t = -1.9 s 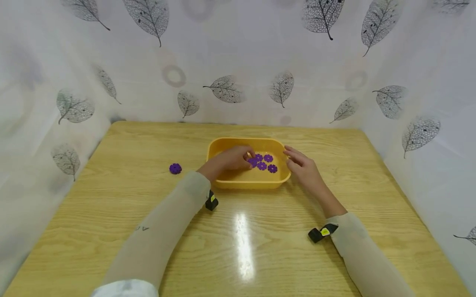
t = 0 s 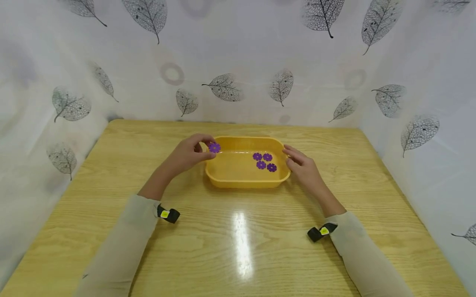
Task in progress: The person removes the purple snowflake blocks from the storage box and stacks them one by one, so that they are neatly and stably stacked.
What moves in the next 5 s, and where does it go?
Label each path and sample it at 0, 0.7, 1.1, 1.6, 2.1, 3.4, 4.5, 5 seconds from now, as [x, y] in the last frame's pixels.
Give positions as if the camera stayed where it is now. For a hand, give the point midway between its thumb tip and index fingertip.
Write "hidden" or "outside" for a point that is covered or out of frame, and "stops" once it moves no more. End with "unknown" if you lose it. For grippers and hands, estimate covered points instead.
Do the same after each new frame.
purple snowflake block: [214, 148] [181, 155] [171, 160] [173, 166] [173, 166] hidden [174, 166] [174, 166]
left hand: [215, 149] [182, 156] [172, 160] [174, 166] [173, 167] [206, 150] [263, 159] [261, 165]

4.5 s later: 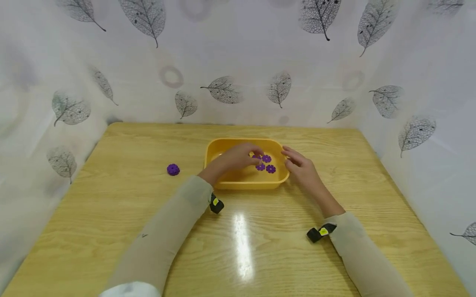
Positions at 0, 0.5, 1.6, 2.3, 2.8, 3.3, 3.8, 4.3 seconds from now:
purple snowflake block: [260, 167] [260, 167] [261, 167] [259, 169] [259, 169] [258, 167] [259, 168] [258, 154]
left hand: [262, 160] [260, 166] [260, 168] [261, 170] [260, 170] [260, 168] [261, 168] [259, 157]

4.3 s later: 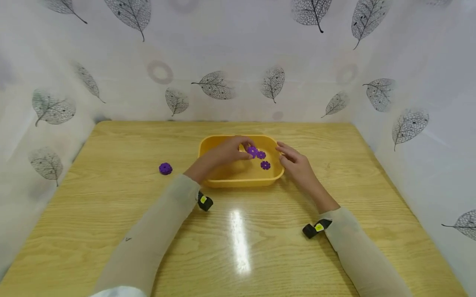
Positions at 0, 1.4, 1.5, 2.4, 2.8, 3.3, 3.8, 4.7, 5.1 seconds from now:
purple snowflake block: [252, 151] [184, 151] [178, 154] [164, 166] stops
left hand: [253, 154] [185, 153] [179, 155] [164, 166] [165, 168] [165, 168] [164, 167] [210, 147] [236, 149]

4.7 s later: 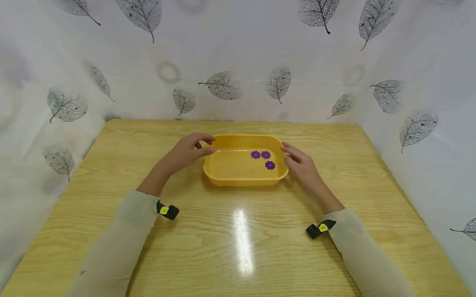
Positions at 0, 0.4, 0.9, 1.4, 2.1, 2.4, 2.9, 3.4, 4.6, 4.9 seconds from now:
left hand: [214, 145] [240, 148] [259, 153] [258, 159] [257, 161] stops

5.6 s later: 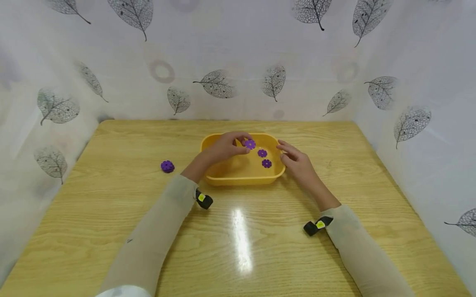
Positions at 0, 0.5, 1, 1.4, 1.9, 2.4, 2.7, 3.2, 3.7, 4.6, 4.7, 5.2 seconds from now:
purple snowflake block: [250, 144] [239, 143] [217, 141] [200, 145] [178, 152] [165, 159] [165, 162] stops
left hand: [251, 147] [240, 145] [218, 141] [202, 146] [179, 153] [165, 159] [165, 163] [166, 164] [166, 165] [165, 158] [167, 156] [190, 149]

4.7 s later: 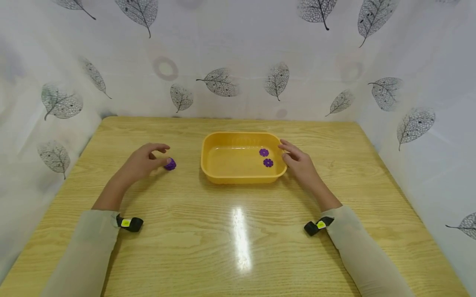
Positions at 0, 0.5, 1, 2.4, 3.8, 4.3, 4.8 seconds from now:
purple snowflake block: [264, 153] [264, 153] [264, 153] [264, 153] [270, 163] stops
left hand: [170, 154] [192, 147] [226, 142] [270, 155] [272, 164] stops

